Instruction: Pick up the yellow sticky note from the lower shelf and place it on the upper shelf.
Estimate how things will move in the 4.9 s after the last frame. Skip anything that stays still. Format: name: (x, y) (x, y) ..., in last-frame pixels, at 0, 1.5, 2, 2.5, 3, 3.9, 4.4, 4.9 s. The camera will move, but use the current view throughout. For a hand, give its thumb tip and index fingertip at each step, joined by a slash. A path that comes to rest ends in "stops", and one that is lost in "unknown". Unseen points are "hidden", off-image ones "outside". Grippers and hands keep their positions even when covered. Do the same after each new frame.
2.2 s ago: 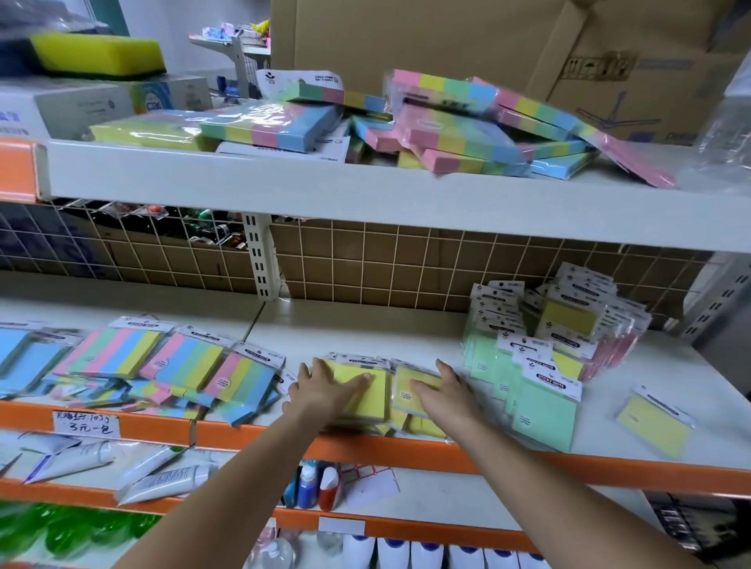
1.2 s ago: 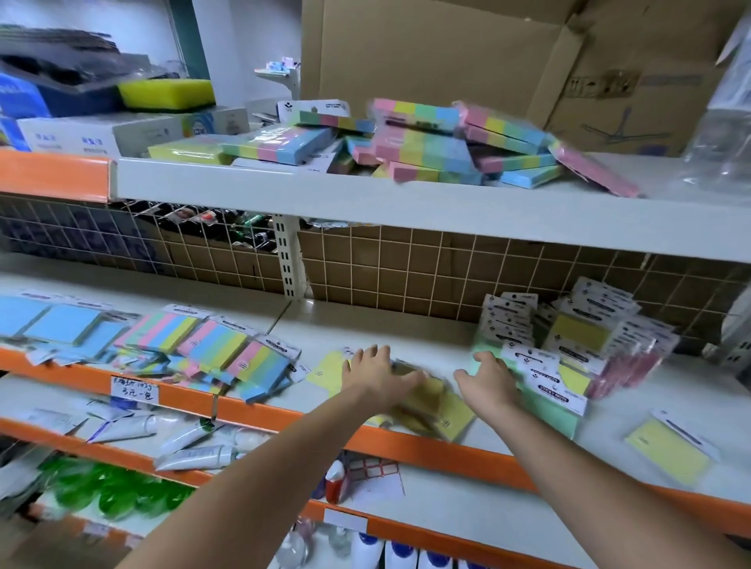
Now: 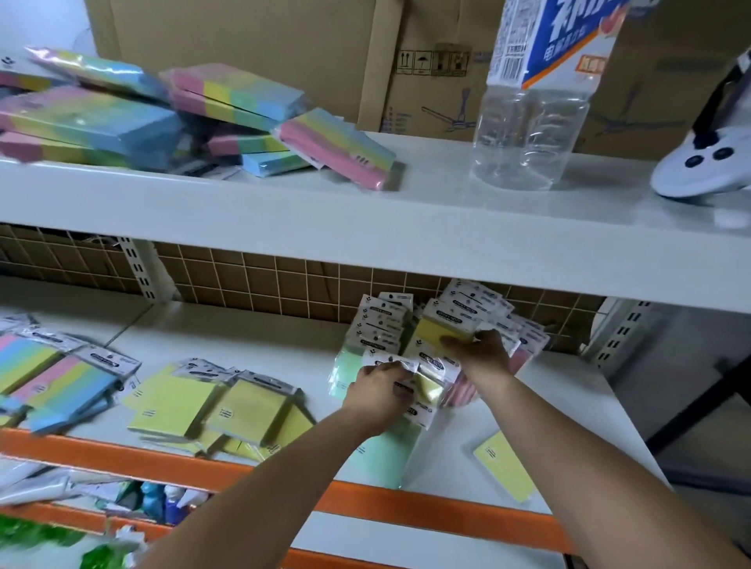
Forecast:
yellow sticky note pack: (440, 334) (471, 371) (381, 374) (258, 376) (228, 392) (219, 390) (222, 401) (231, 405)
yellow sticky note pack: (428, 386) (424, 359) (331, 360) (180, 370) (143, 393) (135, 390) (148, 397) (165, 403)
pile of yellow sticky note packs: (217, 413) (217, 413) (217, 413) (217, 413) (217, 413) (187, 422) (186, 421) (196, 423)
left hand: (407, 390)/(414, 372) (424, 365)/(425, 363) (324, 365)/(325, 353) (165, 379)/(178, 371) (110, 409)/(130, 381) (112, 432)/(164, 399) (115, 414)/(157, 395) (133, 407)/(163, 372)
right hand: (443, 342)/(464, 352) (478, 367)/(478, 359) (377, 363)/(386, 368) (261, 361)/(307, 358) (229, 384)/(270, 387) (224, 388)/(268, 387) (229, 405)/(241, 389) (237, 414)/(252, 394)

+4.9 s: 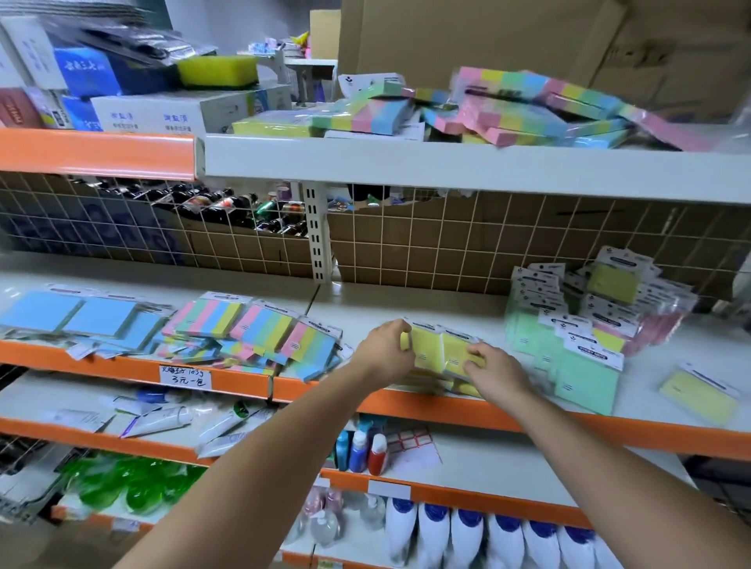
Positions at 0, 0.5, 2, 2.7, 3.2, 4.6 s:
yellow sticky note pack: (614, 280) (614, 280) (611, 284) (607, 280) (591, 289) (568, 354)
yellow sticky note pack: (701, 395) (701, 395) (702, 396) (700, 388) (701, 354) (587, 356)
pile of yellow sticky note packs: (440, 366) (456, 354) stops
left hand: (406, 351)/(409, 327) (466, 343)/(464, 323) (626, 292)/(597, 283) (609, 281)/(592, 274) (588, 295)/(587, 285) (574, 353)/(567, 349)
right hand: (468, 359)/(466, 346) (520, 345)/(516, 334) (678, 384)/(732, 386) (692, 394)/(727, 386) (714, 359)/(725, 339) (616, 334)/(630, 338)

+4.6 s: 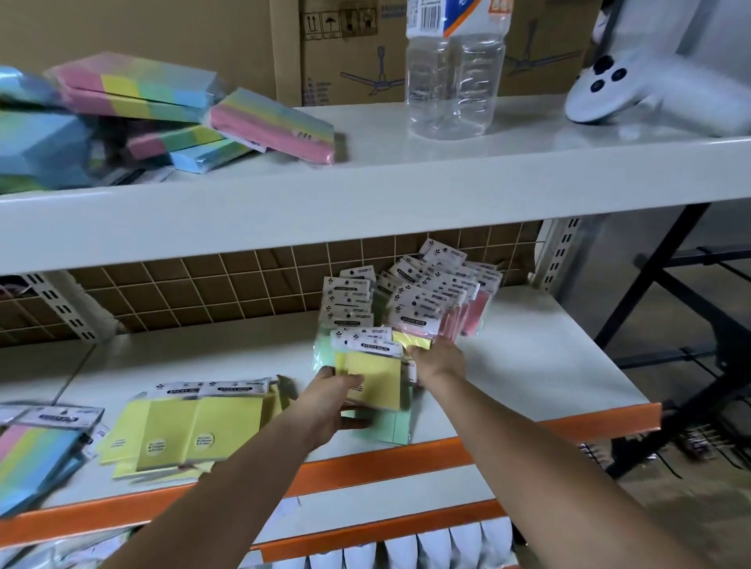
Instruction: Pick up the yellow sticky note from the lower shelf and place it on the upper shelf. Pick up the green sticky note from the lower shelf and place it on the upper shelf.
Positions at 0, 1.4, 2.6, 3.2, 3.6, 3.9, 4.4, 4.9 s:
yellow sticky note pack: (366, 378) (216, 383) hidden hidden hidden hidden hidden hidden
yellow sticky note pack: (378, 379) (243, 380) hidden hidden hidden hidden hidden hidden
yellow sticky note pack: (412, 343) (278, 377) hidden hidden hidden hidden hidden hidden
pile of yellow sticky note packs: (194, 431) (194, 431) (203, 425) (209, 426) (213, 425) (213, 425) (223, 425) (203, 428)
bunch of green sticky note packs: (387, 422) (387, 422) (387, 422) (387, 422) (387, 422) (387, 422) (387, 422) (376, 393)
left hand: (363, 381)/(359, 375) (214, 376)/(215, 381) (113, 440)/(127, 441) (98, 441)/(109, 437) (88, 452)/(112, 452) (79, 448)/(97, 448) (101, 410)/(104, 404) (314, 369)/(313, 361)
right hand: (414, 342)/(435, 339) (242, 373)/(294, 353) (284, 412)/(293, 408) (301, 407)/(322, 402) (311, 423)/(328, 417) (313, 423)/(327, 417) (325, 418)/(327, 420) (395, 385)/(442, 373)

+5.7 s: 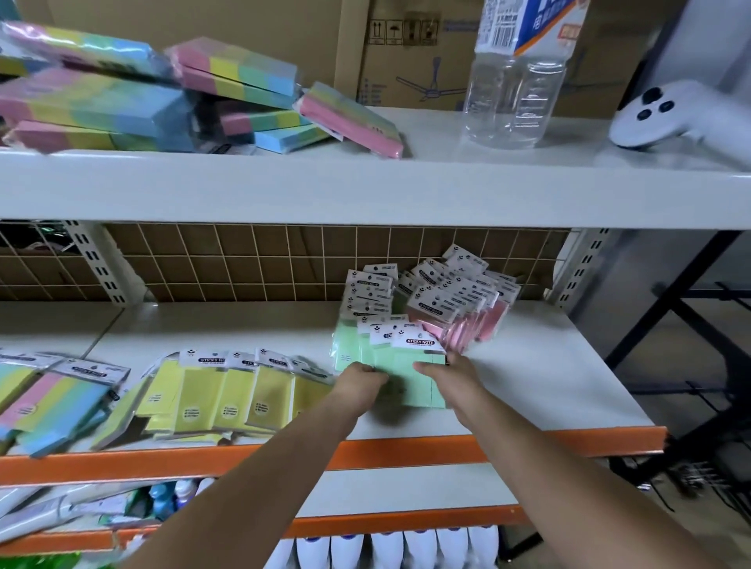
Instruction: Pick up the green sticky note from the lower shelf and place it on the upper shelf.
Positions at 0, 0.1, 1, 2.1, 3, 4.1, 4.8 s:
bunch of green sticky note packs: (405, 370) (406, 365) (335, 339) (162, 326) outside outside outside
left hand: (385, 377)/(384, 381) (391, 370)/(386, 376) (318, 349)/(309, 338) (118, 353)/(98, 347) outside outside outside
right hand: (412, 365)/(427, 355) (417, 360)/(425, 351) (381, 356)/(411, 343) (246, 290)/(262, 289) outside outside outside

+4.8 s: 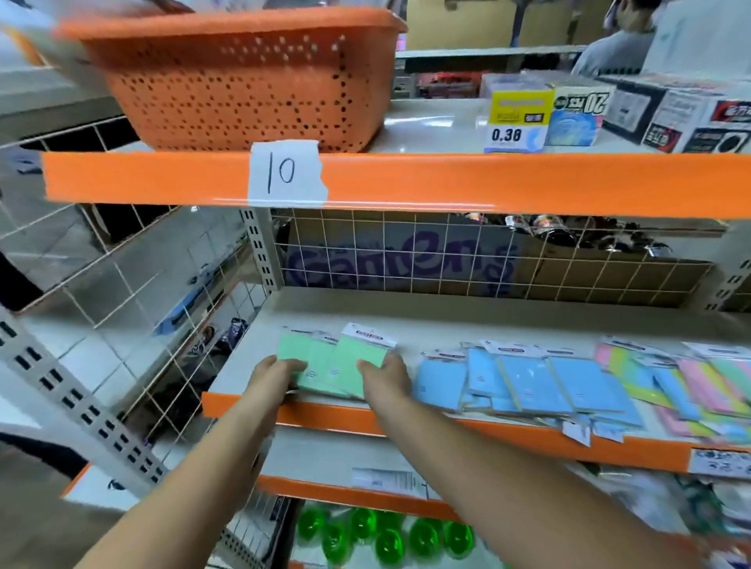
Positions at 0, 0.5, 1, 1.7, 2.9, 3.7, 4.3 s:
bunch of green sticky note packs: (332, 363) (292, 360) (288, 367) (322, 380) hidden hidden hidden
left hand: (304, 370)/(302, 364) (273, 368)/(263, 372) (274, 370)/(249, 363) (323, 342)/(293, 339) outside outside outside
right hand: (366, 361)/(375, 359) (338, 374)/(350, 365) (336, 376)/(352, 356) (366, 357)/(373, 338) outside outside outside

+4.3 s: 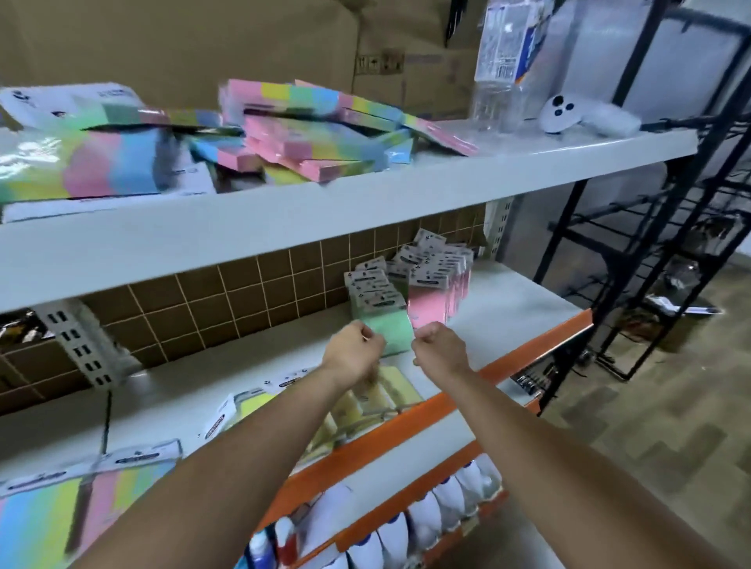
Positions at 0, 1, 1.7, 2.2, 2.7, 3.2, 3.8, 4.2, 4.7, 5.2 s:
bunch of green sticky note packs: (386, 325) (387, 326) (379, 318) (353, 316) (353, 308) (284, 323) outside outside outside outside
left hand: (379, 334)/(375, 339) (376, 332)/(371, 333) (383, 322)/(364, 321) (333, 326)/(318, 321) (331, 318)/(317, 313) (254, 350)/(239, 345) outside outside outside unknown
right hand: (417, 343)/(413, 337) (384, 328)/(399, 320) (380, 309)/(381, 311) (374, 316)/(399, 305) (392, 300)/(393, 304) (346, 286)/(345, 291) (48, 441)/(73, 423) outside outside outside

